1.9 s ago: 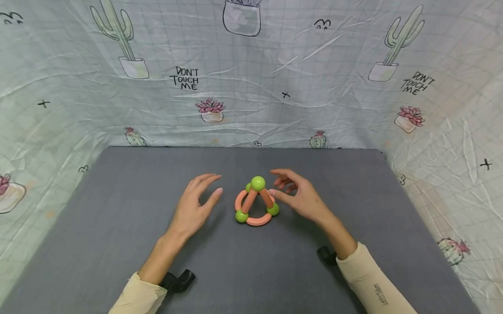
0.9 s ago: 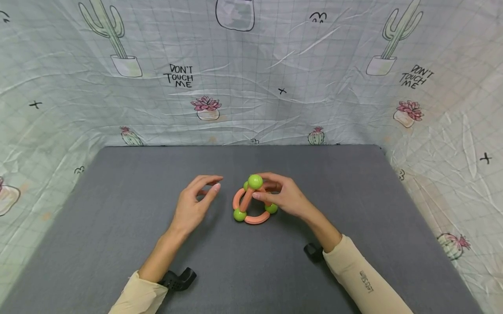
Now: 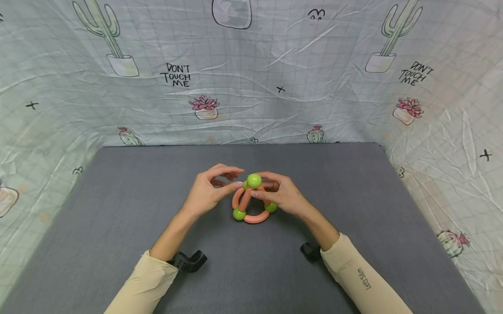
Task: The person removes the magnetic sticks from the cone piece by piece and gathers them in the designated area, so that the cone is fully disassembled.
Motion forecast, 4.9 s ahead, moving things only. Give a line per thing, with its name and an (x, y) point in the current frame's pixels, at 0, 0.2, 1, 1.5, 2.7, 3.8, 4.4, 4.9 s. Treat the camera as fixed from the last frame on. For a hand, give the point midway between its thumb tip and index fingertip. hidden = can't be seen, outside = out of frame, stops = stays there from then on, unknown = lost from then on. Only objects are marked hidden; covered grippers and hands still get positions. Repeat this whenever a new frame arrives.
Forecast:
green magnetic ball: (254, 181) (254, 181) (254, 180) (254, 180) (254, 180) (241, 175) (219, 174) (203, 173)
left hand: (240, 178) (242, 178) (251, 180) (253, 181) (255, 182) (241, 174) (218, 174) (200, 173)

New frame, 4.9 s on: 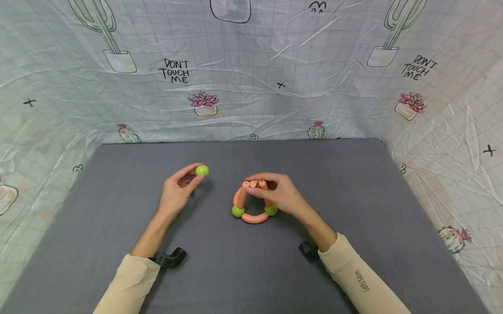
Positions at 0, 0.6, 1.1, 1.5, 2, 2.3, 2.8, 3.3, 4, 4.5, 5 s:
green magnetic ball: (202, 171) (182, 169) (176, 167) stops
left hand: (200, 170) (181, 167) (174, 165) (172, 164) (171, 163) (170, 163) (170, 163) (167, 165) (194, 171) (241, 193) (244, 195)

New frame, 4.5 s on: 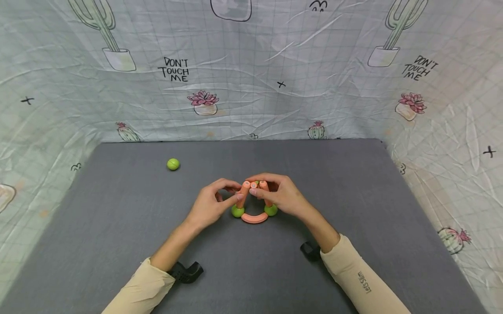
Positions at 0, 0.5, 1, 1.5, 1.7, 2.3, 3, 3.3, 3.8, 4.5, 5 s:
straight salmon magnetic stick: (243, 194) (242, 195) (238, 197) (229, 201) (225, 202) (217, 203) (215, 216) (216, 217) (223, 214) stops
left hand: (240, 193) (243, 195) (239, 198) (229, 203) (225, 204) (218, 208) (212, 219) (212, 218) (213, 213) (223, 196) (236, 190)

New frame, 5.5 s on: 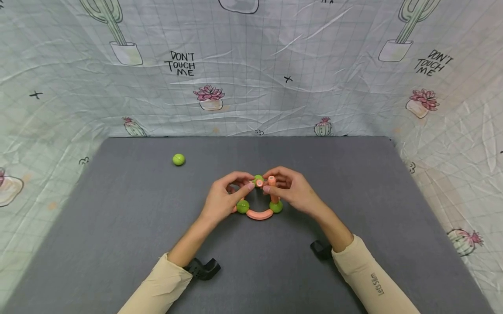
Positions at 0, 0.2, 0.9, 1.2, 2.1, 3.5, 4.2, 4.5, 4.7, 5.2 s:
straight salmon magnetic stick: (273, 189) (273, 189) (274, 189) (276, 188) (283, 190) (283, 189) (288, 190) (289, 190) (291, 191) (295, 196)
straight salmon magnetic stick: (259, 183) (259, 183) (260, 183) (260, 184) (261, 190) (260, 198) (259, 198) (257, 196) stops
left hand: (252, 183) (255, 182) (258, 184) (258, 184) (260, 193) (259, 208) (258, 207) (256, 205) stops
right hand: (262, 184) (262, 184) (263, 186) (268, 186) (276, 189) (277, 189) (284, 189) (287, 190) (291, 192) (298, 199)

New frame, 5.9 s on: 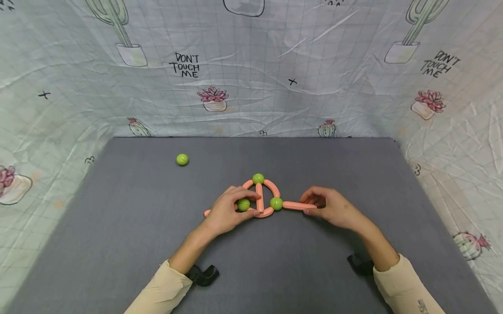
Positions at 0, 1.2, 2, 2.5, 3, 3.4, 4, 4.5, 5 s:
left hand: (258, 206) (258, 207) (247, 203) (240, 206) (245, 205) (254, 202) (260, 204) (263, 209) (264, 208)
right hand: (302, 209) (301, 209) (288, 198) (273, 199) (268, 193) (265, 184) (259, 180) stops

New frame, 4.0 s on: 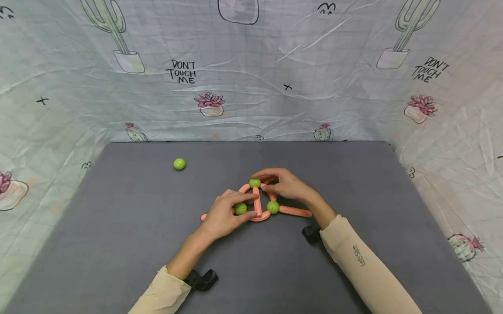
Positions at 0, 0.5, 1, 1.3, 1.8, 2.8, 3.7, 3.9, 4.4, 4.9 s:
straight salmon magnetic stick: (257, 201) (257, 202) (257, 201) (255, 201) (254, 200) (250, 190) (235, 184) (234, 182) (221, 180) (208, 181)
left hand: (256, 207) (259, 212) (260, 211) (259, 211) (258, 211) (250, 198) (236, 191) (236, 189) (220, 188) (206, 186)

